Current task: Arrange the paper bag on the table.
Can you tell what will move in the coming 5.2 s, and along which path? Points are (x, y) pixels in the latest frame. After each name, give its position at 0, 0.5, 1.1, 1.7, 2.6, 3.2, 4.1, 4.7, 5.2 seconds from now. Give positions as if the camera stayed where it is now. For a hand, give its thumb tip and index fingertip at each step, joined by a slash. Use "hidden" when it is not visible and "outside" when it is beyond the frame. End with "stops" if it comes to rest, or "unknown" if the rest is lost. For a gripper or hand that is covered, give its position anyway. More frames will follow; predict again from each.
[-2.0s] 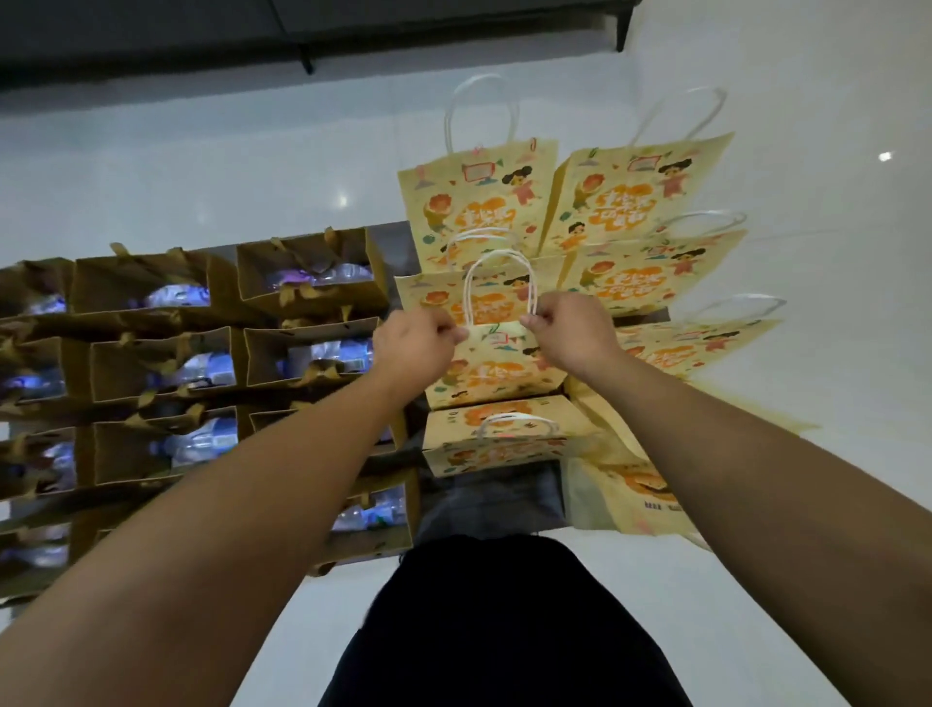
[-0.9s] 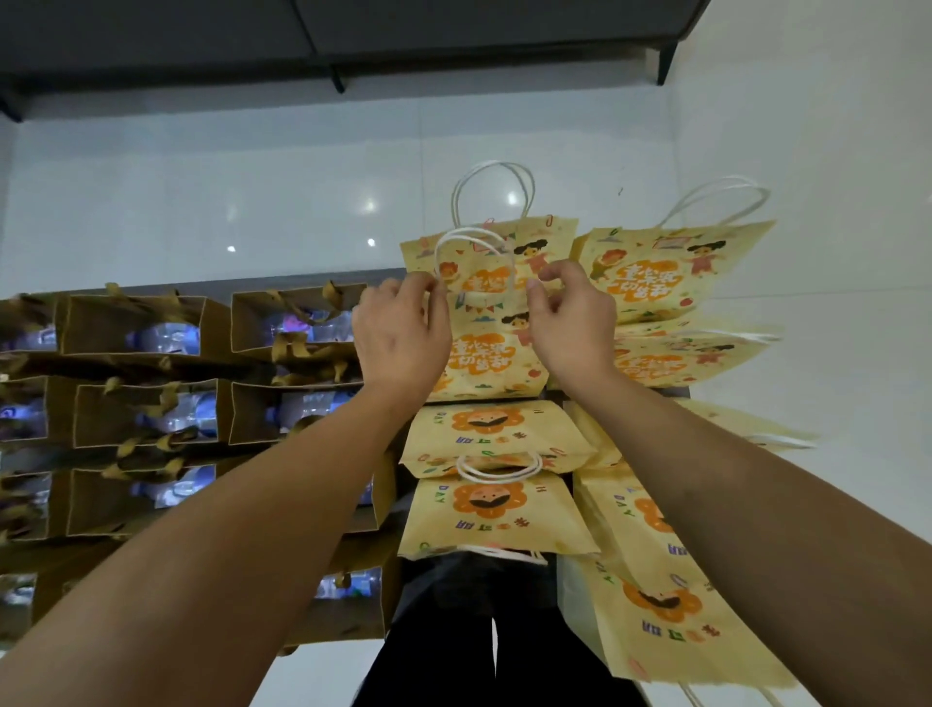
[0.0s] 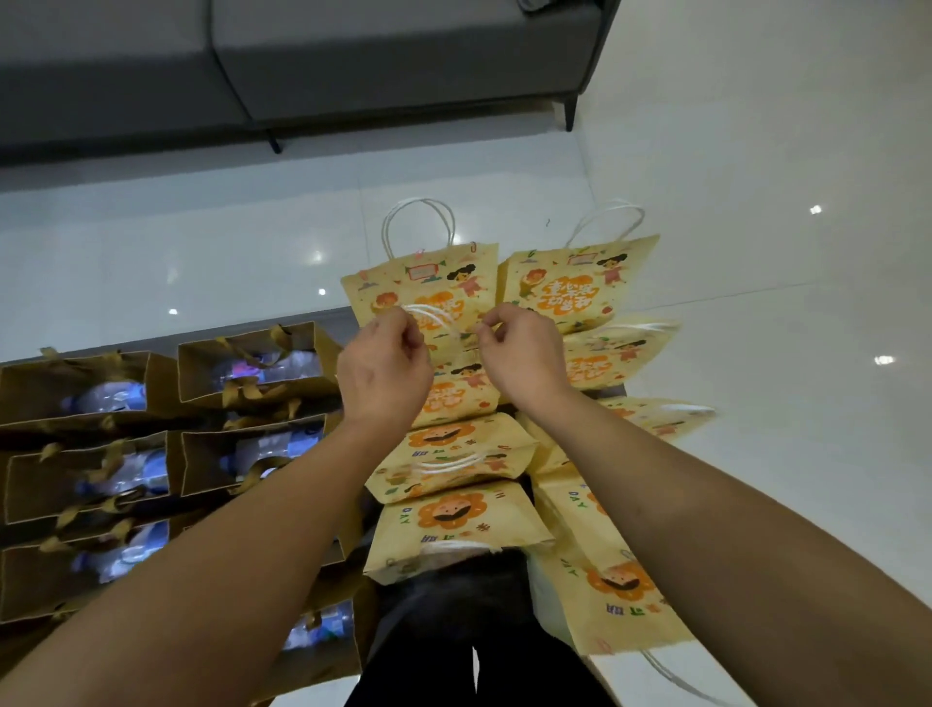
yellow cartoon paper bag: (619, 601) (619, 601) (619, 601) (619, 601) (619, 601) (619, 601) (619, 601) (632, 599) outside
yellow cartoon paper bag: (575, 287) (575, 287) (586, 290) (596, 285) stops
yellow cartoon paper bag: (454, 386) (427, 391) stops
left hand: (410, 340)/(414, 344) (540, 328)/(539, 324) (542, 248)/(543, 264) (579, 355)/(573, 347) (634, 433)/(611, 430) (648, 485)/(641, 475) (633, 526)/(618, 531) (588, 575)/(582, 564) (613, 626)/(602, 610)
right hand: (483, 320)/(480, 326) (733, 263)/(706, 275) (624, 244)/(625, 252) (653, 349)/(643, 337) (679, 421)/(676, 415) (773, 495)/(745, 462) (759, 619)/(729, 576) (673, 588)/(687, 600) outside

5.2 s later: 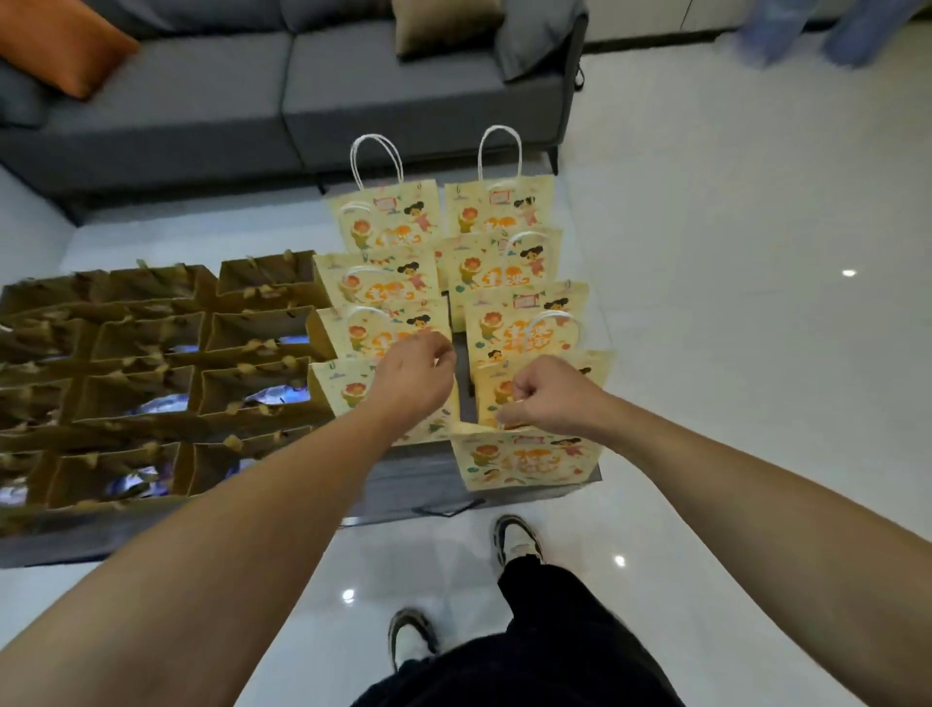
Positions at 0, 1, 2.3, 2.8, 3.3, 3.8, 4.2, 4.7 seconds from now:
yellow cartoon paper bag: (527, 455) (163, 152) (136, 104) (98, 58) outside outside outside (319, 92)
yellow cartoon paper bag: (386, 219) hidden (378, 224) (351, 174) outside outside outside outside
left hand: (449, 345)/(452, 352) outside outside outside outside outside outside outside

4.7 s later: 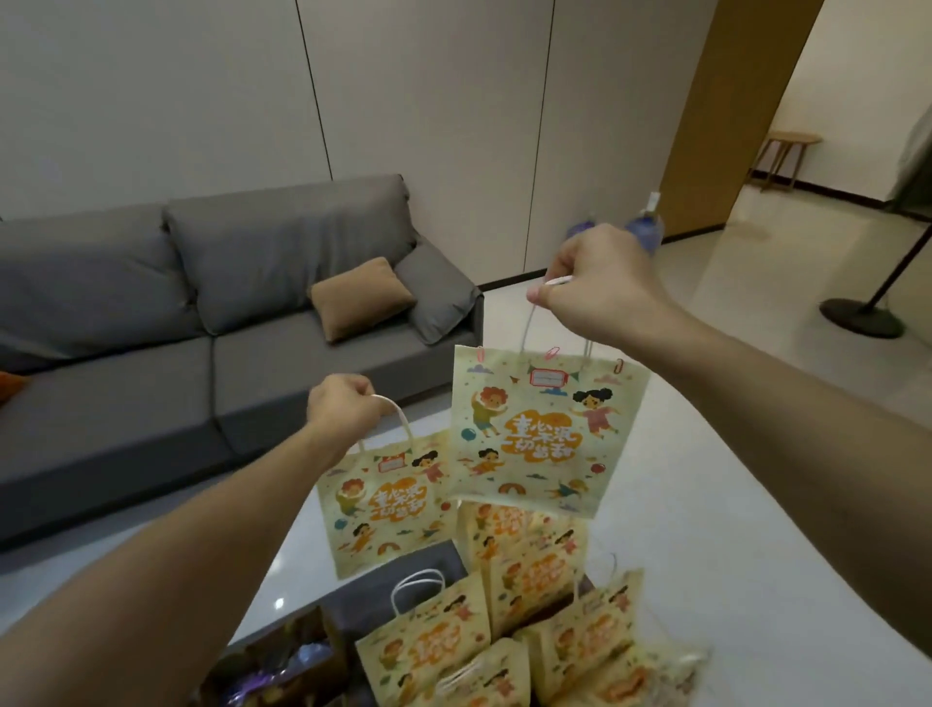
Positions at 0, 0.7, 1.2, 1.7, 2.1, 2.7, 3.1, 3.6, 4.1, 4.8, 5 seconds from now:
yellow cartoon paper bag: (390, 503) (401, 572) (402, 583) (397, 571) stops
yellow cartoon paper bag: (543, 430) (548, 473) (540, 482) (532, 505) (568, 589) outside outside outside outside outside outside
left hand: (387, 402)/(378, 414) (413, 487)/(398, 502) (406, 534)/(394, 536) (432, 393)/(451, 413) (470, 487)/(496, 497) outside outside outside outside (513, 674)/(514, 664) (505, 600)/(502, 588)
right hand: (524, 284)/(545, 291) (524, 330)/(538, 333) (517, 360)/(529, 362) (511, 350)/(530, 358) (532, 431)/(562, 448) outside outside outside outside (512, 627)/(508, 626) (509, 500)/(500, 478)

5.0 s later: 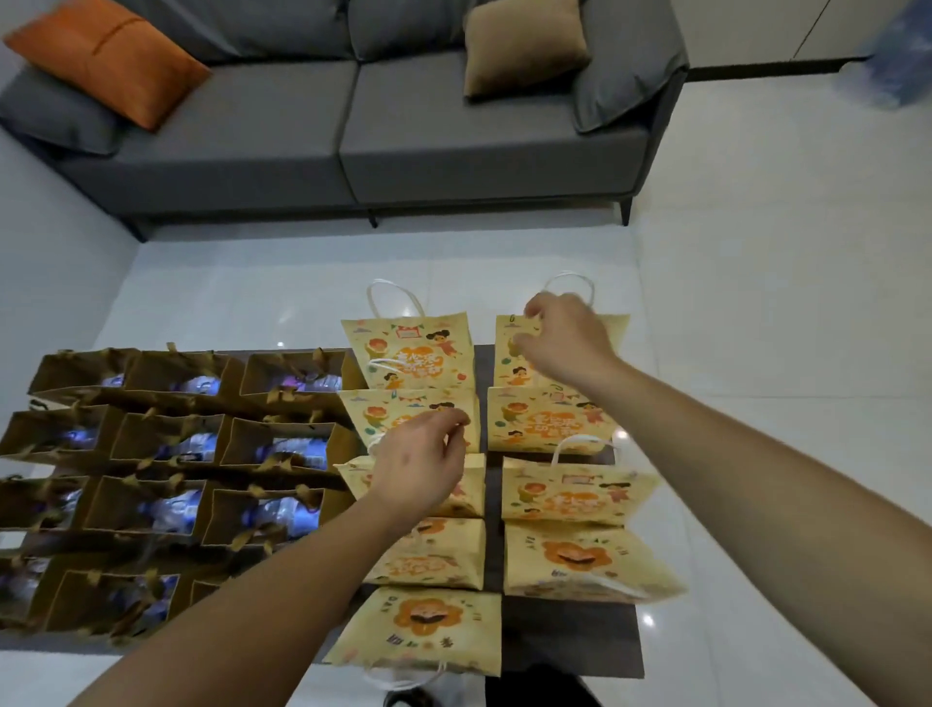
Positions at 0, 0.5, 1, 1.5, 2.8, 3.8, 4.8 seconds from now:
yellow cartoon paper bag: (553, 354) (540, 355) (559, 326) (466, 269) (321, 399) (379, 440) (386, 429)
yellow cartoon paper bag: (400, 415) (429, 418) (398, 411) (121, 343) outside (84, 408) (335, 434)
left hand: (458, 426)/(466, 414) (395, 367)/(396, 347) (391, 313)/(396, 310) outside outside outside (215, 68)/outside
right hand: (520, 331)/(527, 304) (558, 314)/(573, 326) (603, 223)/(607, 236) outside (283, 273)/(293, 296) (354, 388)/(361, 393) (283, 9)/(265, 1)

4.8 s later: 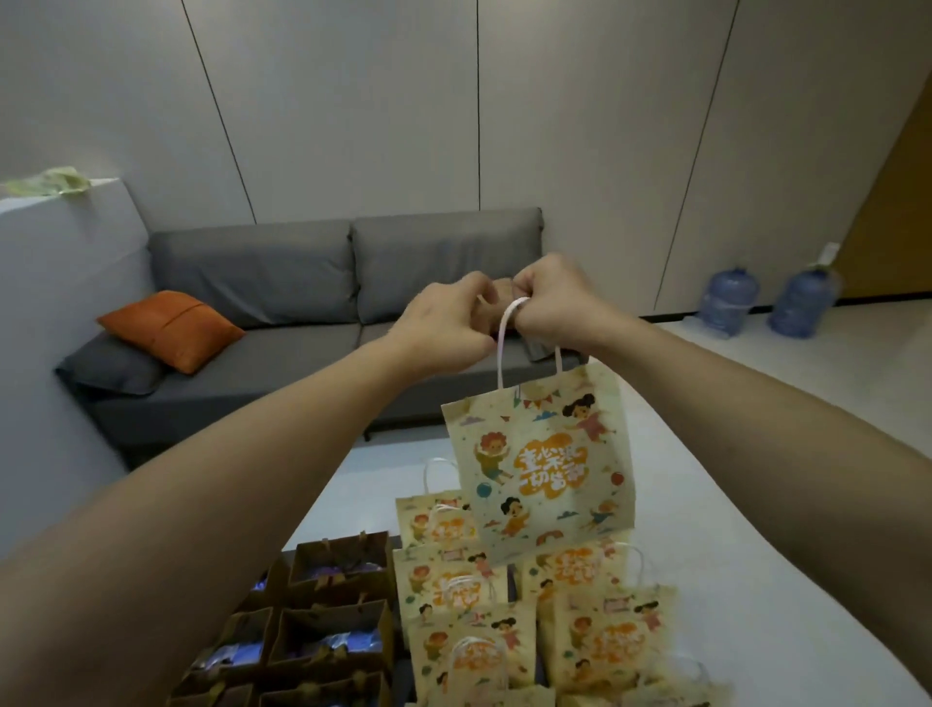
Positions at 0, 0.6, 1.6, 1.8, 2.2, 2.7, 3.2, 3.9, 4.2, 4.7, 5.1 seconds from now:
yellow cartoon paper bag: outside outside outside outside outside outside outside outside (514, 646) (601, 575) (600, 566)
yellow cartoon paper bag: (543, 462) (657, 468) outside outside outside outside outside stops
left hand: (493, 340)/(496, 307) (576, 383)/(572, 376) (652, 623)/(653, 607) (628, 697)/(620, 676) outside outside outside (536, 576)/(525, 630) (513, 424)/(530, 493) (457, 431)/(460, 436) (447, 510)/(452, 497)
right hand: (513, 324)/(522, 325) (716, 321)/(724, 324) outside outside outside outside outside (532, 683)/(540, 662) (513, 508)/(532, 542) (590, 372)/(604, 391) (575, 383)/(583, 395)

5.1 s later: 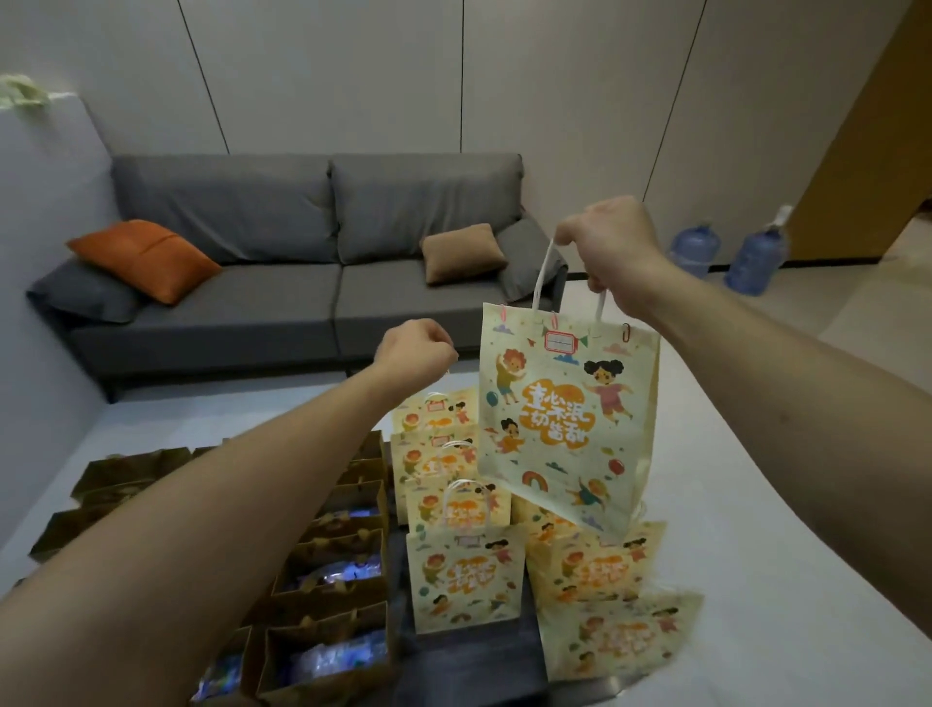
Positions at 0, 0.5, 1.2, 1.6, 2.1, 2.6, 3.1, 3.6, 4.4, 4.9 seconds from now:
yellow cartoon paper bag: (565, 415) (540, 350) (554, 347) (561, 316) (566, 249) (545, 320) (471, 418) (455, 475) (470, 475) (470, 475)
yellow cartoon paper bag: (456, 506) (456, 506) (469, 484) (445, 450) (392, 403) (341, 423) (334, 437) (326, 421) (443, 306) (568, 279)
left hand: (451, 350)/(454, 344) (447, 382)/(455, 376) (468, 433)/(466, 431) (449, 365)/(452, 364) (369, 282)/(373, 288) (303, 276)/(309, 287) (287, 313)/(300, 311) (281, 309)/(299, 303) (437, 152)/(439, 145) (492, 223)/(483, 229)
right hand: (557, 233)/(562, 248) (522, 219)/(525, 227) (531, 247)/(543, 246) (533, 189)/(546, 191) (543, 63)/(569, 74) (483, 168)/(492, 170) (430, 352)/(449, 350) (424, 441)/(438, 444) (422, 199)/(422, 202) (548, 169)/(551, 171)

